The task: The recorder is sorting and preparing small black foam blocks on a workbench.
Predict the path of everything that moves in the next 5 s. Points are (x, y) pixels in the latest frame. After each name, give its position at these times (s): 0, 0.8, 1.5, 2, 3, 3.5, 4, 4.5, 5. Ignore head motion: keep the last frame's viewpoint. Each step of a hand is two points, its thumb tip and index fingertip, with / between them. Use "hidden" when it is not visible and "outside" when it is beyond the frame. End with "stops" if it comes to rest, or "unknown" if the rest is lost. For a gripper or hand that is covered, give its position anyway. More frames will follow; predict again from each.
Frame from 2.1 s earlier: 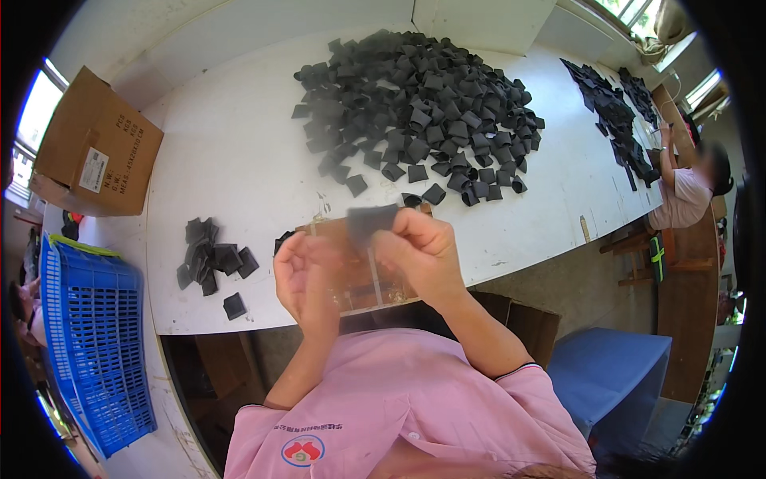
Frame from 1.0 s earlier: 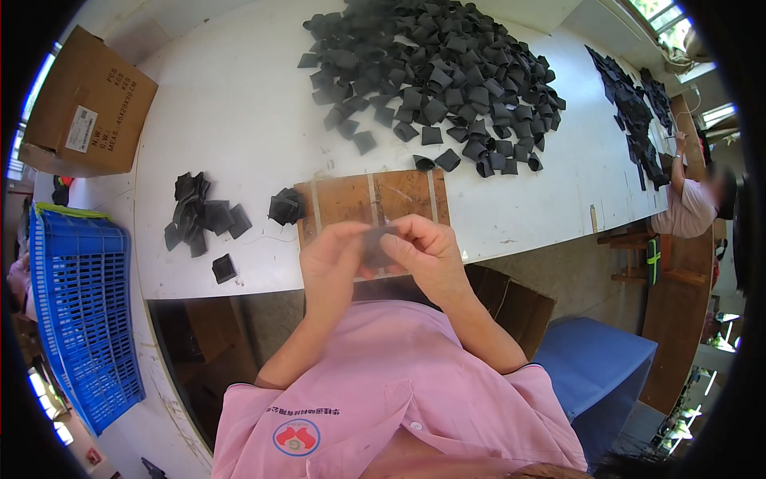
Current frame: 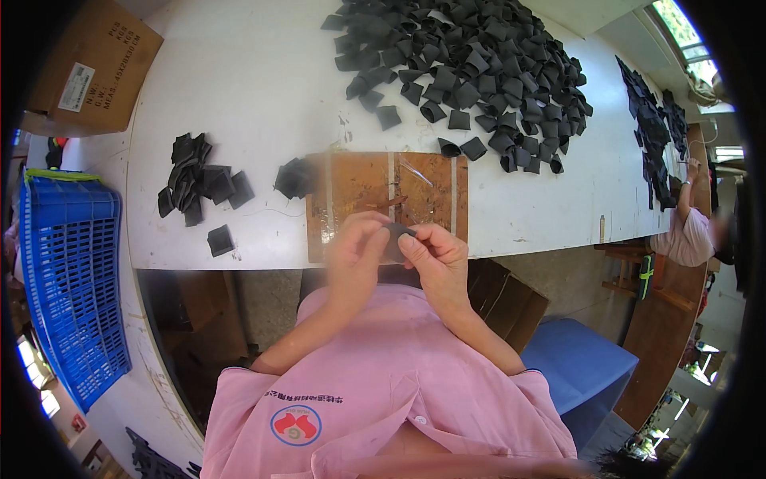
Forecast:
small black foam sleeve: (397, 239) (394, 276) hidden hidden hidden hidden hidden hidden hidden
small black foam sleeve: hidden hidden hidden hidden hidden (363, 220) (377, 230) (381, 232) (386, 211)
left hand: (384, 233)/(388, 235) (373, 245)/(379, 268) (294, 175)/(283, 175) (288, 159)/(280, 172) (275, 175)/(279, 170) (347, 223)/(348, 222) (366, 231)/(367, 232) (361, 226)/(358, 212) (370, 201)/(376, 178)
right hand: (405, 240)/(402, 239) (414, 249)/(410, 268) (503, 155)/(493, 152) (399, 232)/(395, 227) (370, 262)/(377, 250) (374, 235)/(383, 233) (388, 235)/(390, 229) (399, 214)/(399, 243) (400, 188)/(397, 209)

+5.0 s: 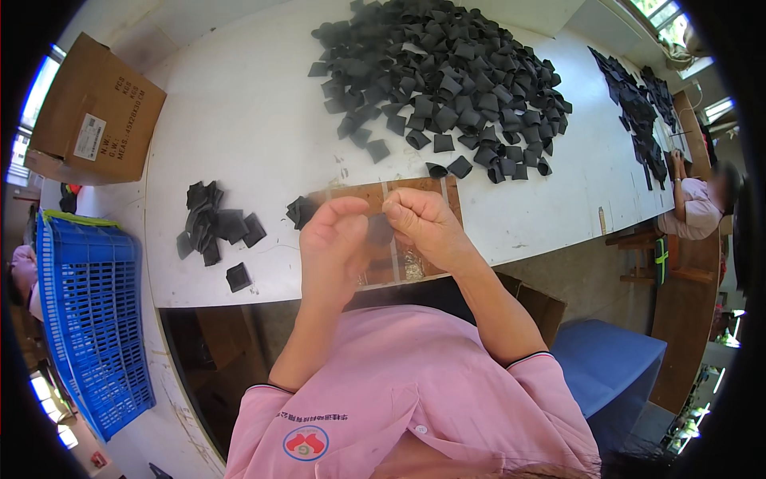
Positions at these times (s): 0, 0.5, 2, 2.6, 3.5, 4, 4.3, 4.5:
small black foam sleeve: (378, 230) (355, 212) hidden hidden hidden hidden hidden hidden
small black foam sleeve: hidden hidden (372, 251) (399, 261) (390, 236) (393, 235) (389, 253) (390, 252)
left hand: (362, 222)/(366, 203) (337, 210)/(344, 204) (352, 264)/(369, 255) (381, 258)/(382, 258) (387, 258)/(372, 240) (382, 242)/(378, 232) (371, 251)/(372, 240) (370, 252)/(368, 236)
right hand: (387, 208)/(388, 228) (376, 230)/(389, 209) (379, 250)/(364, 261) (403, 253)/(391, 255) (402, 250)/(403, 248) (403, 239)/(405, 233) (404, 249)/(402, 260) (405, 239)/(409, 257)

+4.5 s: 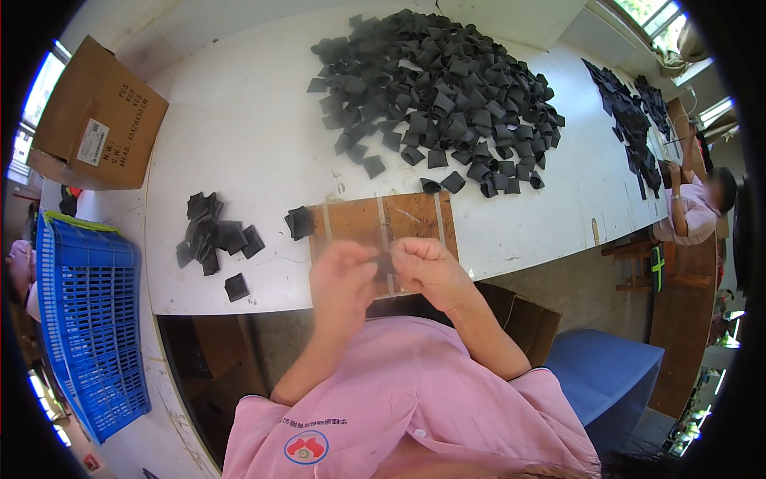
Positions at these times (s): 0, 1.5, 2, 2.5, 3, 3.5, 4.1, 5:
small black foam sleeve: (382, 265) (351, 231) (357, 236) (399, 238) (448, 178) hidden hidden hidden
small black foam sleeve: hidden hidden hidden hidden hidden (293, 222) (383, 264) (382, 255)
left hand: (363, 265)/(361, 249) (323, 227)/(327, 230) (336, 229)/(338, 230) (393, 269)/(385, 254) (313, 236)/(303, 230) (300, 223)/(297, 217) (359, 265)/(361, 258) (370, 259)/(364, 246)
right hand: (396, 252)/(401, 270) (374, 240)/(385, 233) (373, 241)/(385, 242) (419, 242)/(410, 257) (462, 193)/(449, 209) (386, 271)/(378, 282) (394, 256)/(386, 259) (390, 254)/(393, 248)

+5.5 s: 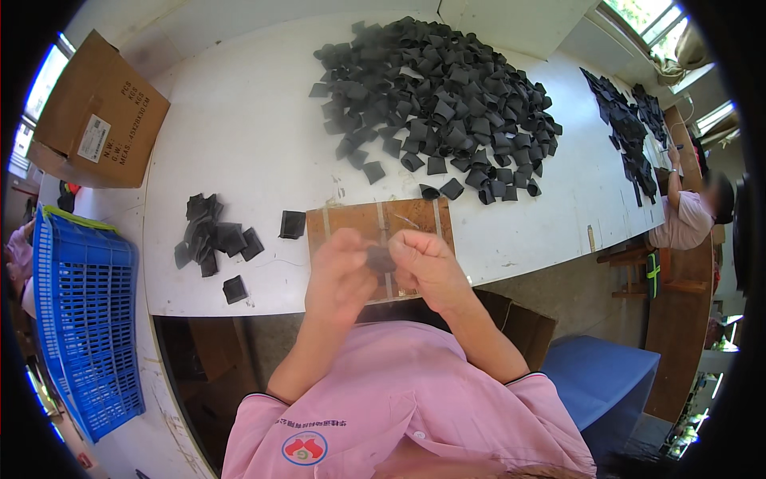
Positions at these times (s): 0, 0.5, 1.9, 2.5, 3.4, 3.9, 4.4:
small black foam sleeve: (379, 259) (365, 238) hidden hidden hidden hidden hidden
small black foam sleeve: (292, 224) (292, 224) (292, 222) (382, 279) (382, 257) (381, 254) (377, 241)
left hand: (355, 250)/(357, 238) (341, 227)/(351, 216) (287, 219)/(281, 216) (371, 270)/(367, 254) (369, 258)/(366, 253) (360, 249)/(359, 241) (358, 233)/(350, 212)
right hand: (394, 242)/(394, 264) (377, 220)/(377, 240) (448, 159)/(426, 168) (387, 258)/(384, 265) (388, 257)/(390, 250) (394, 241)/(391, 258) (385, 224)/(388, 224)

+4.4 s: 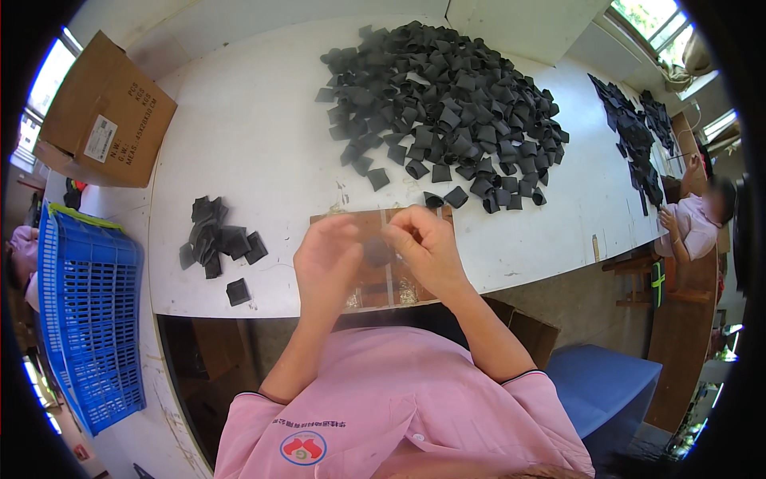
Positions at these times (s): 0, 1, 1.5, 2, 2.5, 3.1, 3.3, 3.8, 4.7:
small black foam sleeve: (238, 291) (238, 291) (238, 291) (283, 262) (366, 267) (381, 284) (386, 271) (396, 256) (369, 255)
left hand: (361, 242)/(352, 220) (353, 240)/(350, 229) (257, 267)/(239, 258) (280, 271)/(286, 270) (345, 271)/(352, 267) (371, 276)/(370, 275) (376, 268)/(373, 259) (333, 250)/(338, 243) (345, 237)/(354, 227)
right hand: (387, 234)/(391, 234) (385, 253)/(387, 238) (475, 146)/(451, 154) (355, 304)/(358, 287) (386, 287)/(388, 281) (389, 281)/(391, 273) (397, 265)/(398, 259) (409, 241)/(404, 260) (381, 232)/(382, 256)

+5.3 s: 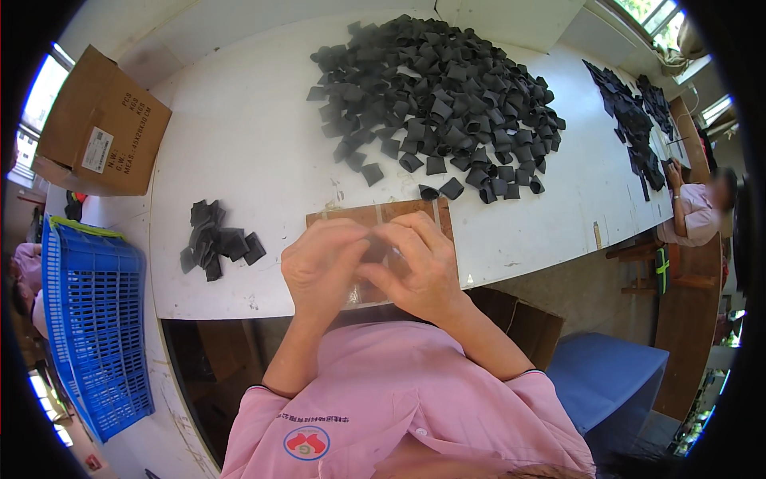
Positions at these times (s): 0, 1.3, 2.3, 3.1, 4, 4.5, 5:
small black foam sleeve: (375, 248) (387, 220) hidden hidden hidden hidden hidden
small black foam sleeve: hidden hidden (377, 269) (386, 267) (380, 264) (369, 251) (350, 238)
left hand: (360, 246)/(361, 231) (343, 241)/(340, 233) (358, 286)/(347, 267) (368, 272)/(371, 270) (359, 267)/(359, 259) (350, 251)/(354, 236) (326, 236)/(331, 228)
right hand: (363, 265)/(383, 233) (412, 213)/(407, 216) (384, 256)/(374, 264) (390, 258)/(384, 266) (391, 254)/(390, 265) (375, 232)/(378, 252) (362, 258)/(372, 232)

